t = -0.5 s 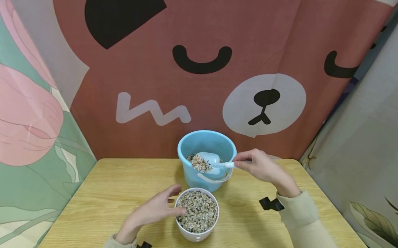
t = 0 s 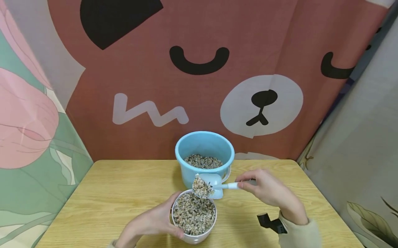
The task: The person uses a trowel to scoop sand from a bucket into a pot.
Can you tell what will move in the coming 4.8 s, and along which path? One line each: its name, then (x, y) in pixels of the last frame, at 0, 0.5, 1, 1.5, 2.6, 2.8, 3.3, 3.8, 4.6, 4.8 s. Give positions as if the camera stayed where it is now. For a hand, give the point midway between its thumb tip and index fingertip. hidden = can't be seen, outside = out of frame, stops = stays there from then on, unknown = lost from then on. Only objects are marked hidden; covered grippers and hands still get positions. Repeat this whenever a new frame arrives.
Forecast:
light blue trowel: (220, 187) (217, 195) (215, 195) (216, 194) (218, 192) (216, 190) (217, 189) (220, 189) (215, 181) (214, 181)
right hand: (238, 186) (233, 194) (232, 194) (232, 197) (235, 194) (232, 191) (233, 191) (237, 190) (231, 184) (231, 183)

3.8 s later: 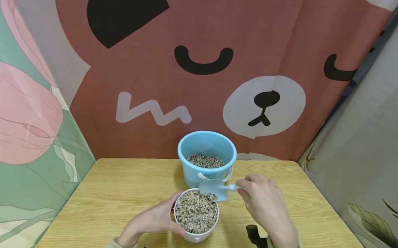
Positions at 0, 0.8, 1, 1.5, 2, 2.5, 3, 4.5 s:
light blue trowel: (223, 188) (218, 181) (217, 181) (216, 176) (218, 171) (221, 148) (217, 148) (215, 159)
right hand: (239, 190) (234, 183) (234, 183) (235, 180) (237, 176) (238, 151) (229, 145) (221, 151)

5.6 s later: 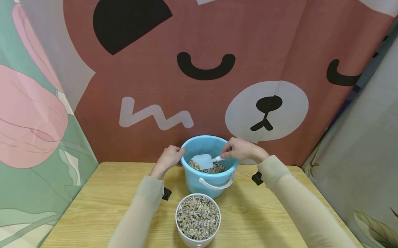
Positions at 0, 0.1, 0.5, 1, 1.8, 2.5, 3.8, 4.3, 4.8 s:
light blue trowel: (209, 161) (210, 159) (215, 155) (218, 155) (221, 164) (220, 203) (213, 203) (214, 204) (220, 203)
left hand: (187, 154) (187, 154) (187, 153) (187, 153) (181, 178) (189, 218) stops
right hand: (223, 158) (224, 157) (230, 155) (232, 156) (238, 166) (235, 202) (227, 204) (230, 203) (237, 202)

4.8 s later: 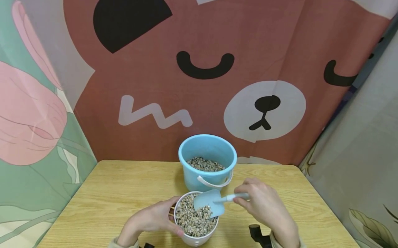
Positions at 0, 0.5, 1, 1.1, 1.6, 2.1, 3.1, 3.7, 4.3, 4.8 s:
light blue trowel: (218, 200) (219, 196) (217, 189) (217, 189) (221, 187) (221, 184) (219, 182) (219, 172) (215, 149) (210, 153)
right hand: (235, 199) (236, 195) (234, 190) (234, 190) (237, 189) (237, 186) (237, 184) (237, 175) (230, 148) (222, 151)

